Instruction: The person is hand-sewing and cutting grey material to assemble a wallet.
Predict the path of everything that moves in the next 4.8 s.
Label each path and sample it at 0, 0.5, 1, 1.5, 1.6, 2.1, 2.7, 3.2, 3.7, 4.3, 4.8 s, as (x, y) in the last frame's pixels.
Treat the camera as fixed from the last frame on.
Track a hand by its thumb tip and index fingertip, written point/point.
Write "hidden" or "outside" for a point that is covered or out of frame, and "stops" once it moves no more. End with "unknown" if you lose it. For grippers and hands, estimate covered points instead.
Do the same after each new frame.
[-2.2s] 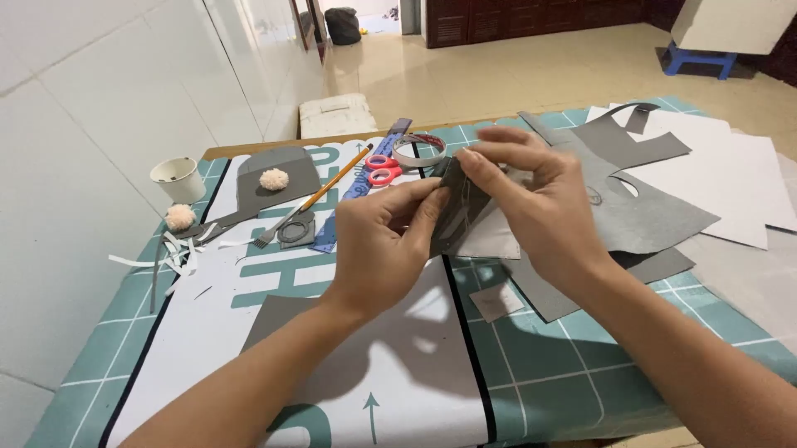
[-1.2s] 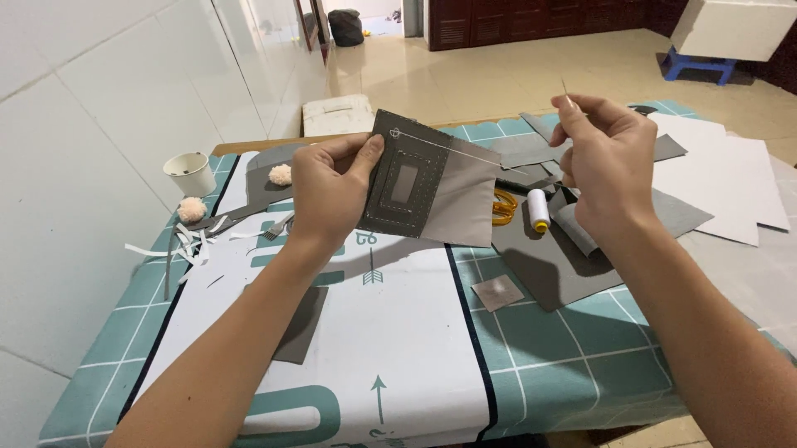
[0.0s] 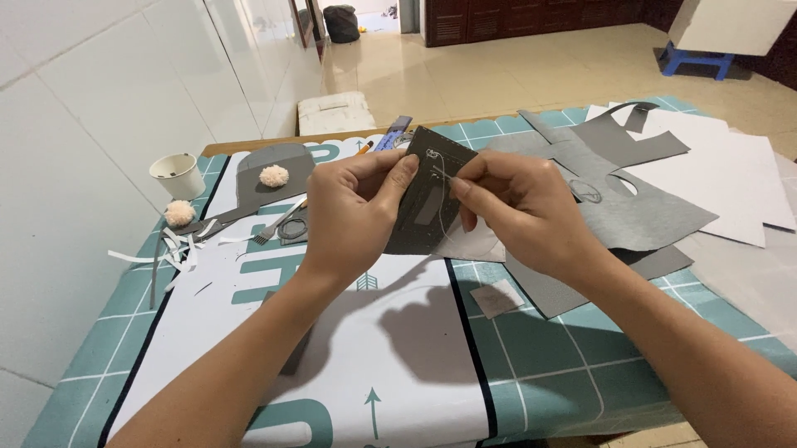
grey stitched wallet panel: (438, 207) (444, 213) (440, 187) (433, 183) (433, 185) (442, 208) (442, 211) (441, 197) (445, 191) (440, 180) (447, 186)
sewing needle with white thread: (443, 175) (446, 167) (421, 215) (438, 223) (441, 206) (447, 177) (446, 180) (434, 210) (422, 218) (408, 237) (403, 271)
left hand: (410, 154)/(417, 149) (420, 164)/(426, 158) (394, 147)/(402, 142) (376, 134)/(383, 129) (384, 137)/(390, 132) (409, 160)/(414, 150) (417, 167)/(421, 155) (413, 165)/(421, 155) (399, 160)/(406, 151) (403, 160)/(413, 156) (410, 163)/(417, 163)
right hand: (461, 180)/(441, 191) (461, 171)/(441, 180) (446, 223)/(431, 242) (454, 235)/(447, 248) (454, 220)/(448, 231) (467, 184)/(451, 187) (469, 188)/(448, 181) (450, 203)/(434, 202) (455, 228)/(448, 232) (439, 223)/(424, 232) (419, 259)/(419, 262)

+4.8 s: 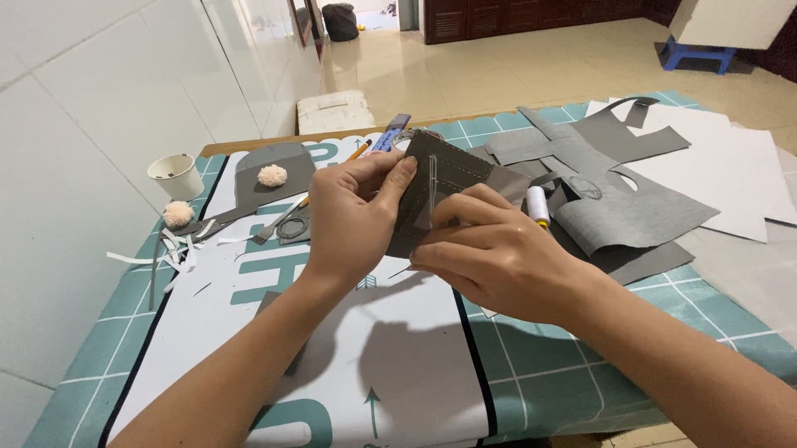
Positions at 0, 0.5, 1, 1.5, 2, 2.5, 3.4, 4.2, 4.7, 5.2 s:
grey stitched wallet panel: (448, 184) (457, 189) (415, 175) (400, 177) (454, 224) (449, 239) (450, 225) (417, 189) (416, 203) (435, 238)
sewing needle with white thread: (405, 270) (412, 300) (373, 380) (429, 215) (463, 152) (455, 168) (472, 150) (550, 98) (631, 68) (455, 169)
left hand: (410, 162)/(418, 162) (400, 158)/(411, 157) (346, 132)/(350, 127) (347, 133)/(349, 129) (414, 162)/(415, 148) (426, 174)/(419, 175) (357, 120)/(357, 109) (394, 182)/(392, 171) (391, 189)/(387, 183) (420, 218)/(414, 173)
right hand: (420, 258)/(421, 261) (422, 292)/(405, 288) (404, 355)/(381, 371) (456, 213)/(435, 219) (471, 161)/(453, 161) (473, 173)/(457, 170) (484, 158)/(473, 150) (558, 98)/(549, 105) (650, 78)/(630, 79) (465, 161)/(461, 118)

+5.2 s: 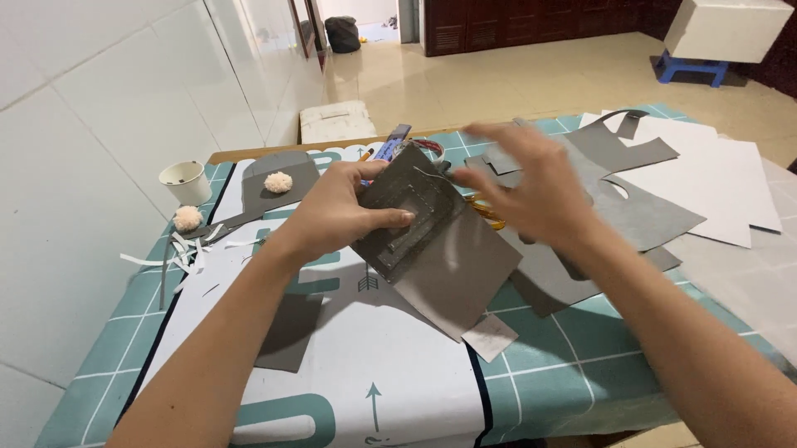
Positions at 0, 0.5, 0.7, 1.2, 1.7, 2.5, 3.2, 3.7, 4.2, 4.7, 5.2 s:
grey stitched wallet panel: (432, 240) (444, 248) (437, 248) (404, 242) (413, 270) (405, 280) (430, 248) (433, 243) (417, 278) (395, 294) (414, 296)
sewing needle with white thread: (451, 174) (448, 165) (493, 134) (492, 137) (432, 193) (408, 192) (416, 178) (421, 171) (416, 187) (399, 203) (407, 204)
left hand: (417, 220)/(412, 178) (423, 220)/(423, 193) (416, 222)/(415, 194) (393, 212)/(390, 203) (408, 239)/(404, 220) (396, 253)/(394, 231) (390, 175)/(401, 175) (398, 169)/(409, 169) (402, 192)/(370, 214) (392, 210)/(388, 233) (405, 234)/(416, 201)
right hand: (460, 167)/(457, 126) (460, 165)/(458, 171) (497, 137)/(498, 151) (518, 126)/(505, 147) (445, 199)/(433, 187) (422, 195)/(417, 196) (428, 181)/(417, 179) (432, 178)/(420, 170) (433, 187)/(419, 184) (412, 202)/(404, 202) (420, 206)/(409, 206)

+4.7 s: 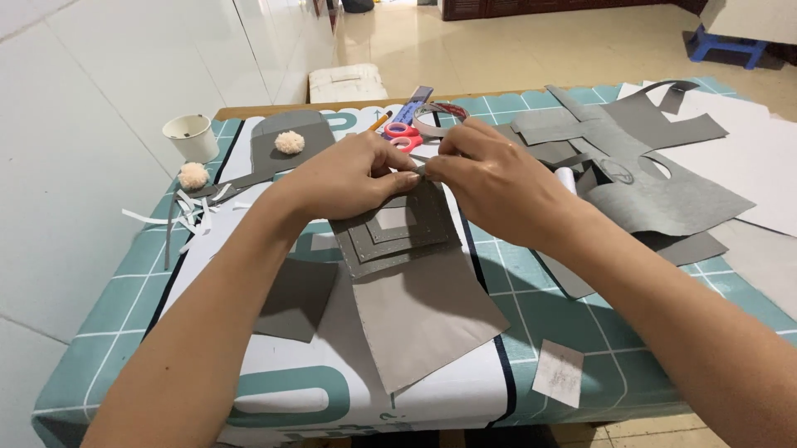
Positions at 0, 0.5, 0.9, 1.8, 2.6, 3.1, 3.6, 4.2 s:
grey stitched wallet panel: (413, 268) (433, 271) (435, 273) (430, 266) (435, 272) stops
sewing needle with white thread: (423, 171) (431, 172) (443, 107) (633, 91) hidden hidden hidden hidden
orange-handled scissors: (504, 176) (504, 176) (504, 176) (504, 176) (486, 178) (489, 177) (530, 205) (539, 209)
left hand: (414, 178)/(408, 203) (427, 205)/(440, 169) (462, 198)/(461, 192) (442, 187)/(445, 197) (439, 175)/(445, 175) (439, 170)/(445, 170) (441, 168)/(447, 177) (442, 168)/(445, 177)
right hand: (438, 169)/(428, 170) (445, 175)/(432, 175) (449, 110)/(435, 108) (662, 92)/(634, 93) (520, 190)/(492, 165) (518, 187)/(510, 161) (562, 208)/(533, 183) (572, 215)/(544, 188)

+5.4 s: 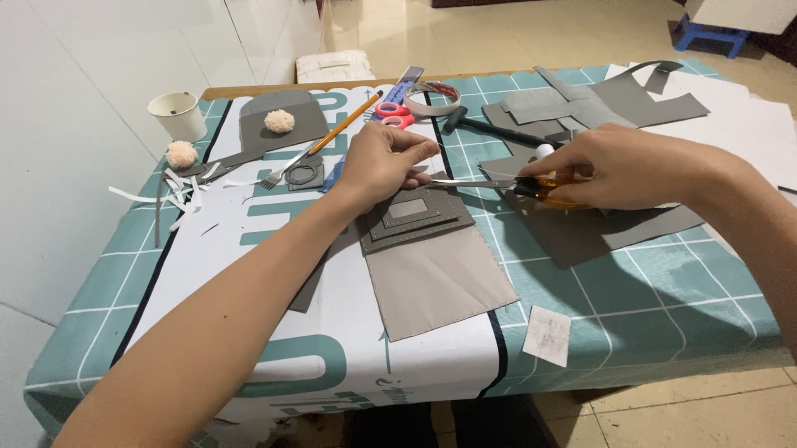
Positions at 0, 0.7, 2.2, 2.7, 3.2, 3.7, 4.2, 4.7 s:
sewing needle with white thread: hidden hidden (446, 134) (434, 123) (449, 137) (489, 84) (475, 103) (449, 118)
orange-handled scissors: (523, 187) (520, 184) (538, 168) stops
small pale square patch: (547, 335) (547, 335) (547, 335) (547, 335) (547, 335) (547, 335) (424, 140) (413, 149)
left hand: (437, 146)/(439, 152) (436, 146)/(438, 152) (428, 132)/(433, 127) (422, 116)/(424, 116) (442, 134)/(442, 129) (542, 361)/(557, 305) (428, 151)/(429, 112) (427, 93)/(444, 103)
right hand: (559, 193)/(520, 177) (557, 180)/(513, 175) (470, 132)/(463, 132) (457, 145)/(451, 115) (461, 136)/(450, 132) (492, 82)/(483, 89) (483, 99)/(478, 101) (460, 120)/(449, 121)

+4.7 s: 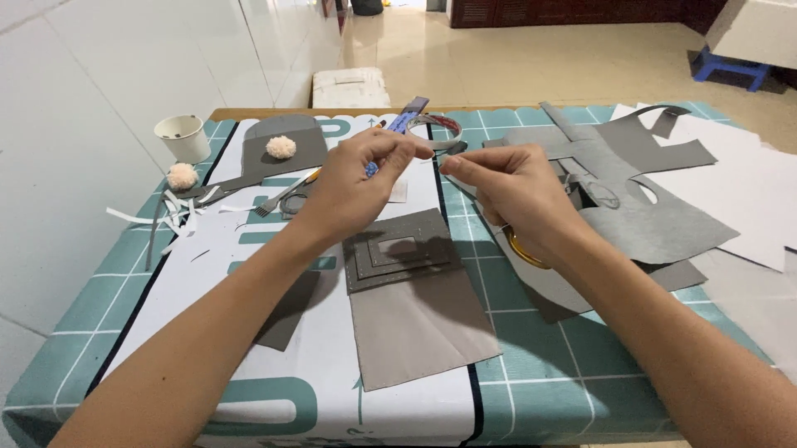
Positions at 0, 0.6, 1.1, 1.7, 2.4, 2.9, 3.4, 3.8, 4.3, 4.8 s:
sewing needle with white thread: (438, 159) (437, 156) (432, 176) (440, 166) (440, 171) (435, 165) (437, 166) stops
left hand: (414, 137)/(434, 144) (412, 152)/(413, 156) (425, 165)/(429, 164) (441, 171)/(438, 165) (443, 176)/(433, 174) (426, 151)/(426, 148) (439, 173)/(444, 159) (433, 167)/(432, 167) (435, 169)/(435, 179) (433, 166)/(431, 178)
right hand: (449, 163)/(440, 160) (451, 149)/(427, 162) (429, 187)/(415, 178) (444, 170)/(431, 176) (447, 169)/(431, 165) (449, 166)/(428, 177) (442, 159)/(438, 184) (442, 169)/(453, 187) (445, 157)/(440, 171) (447, 156)/(450, 176)

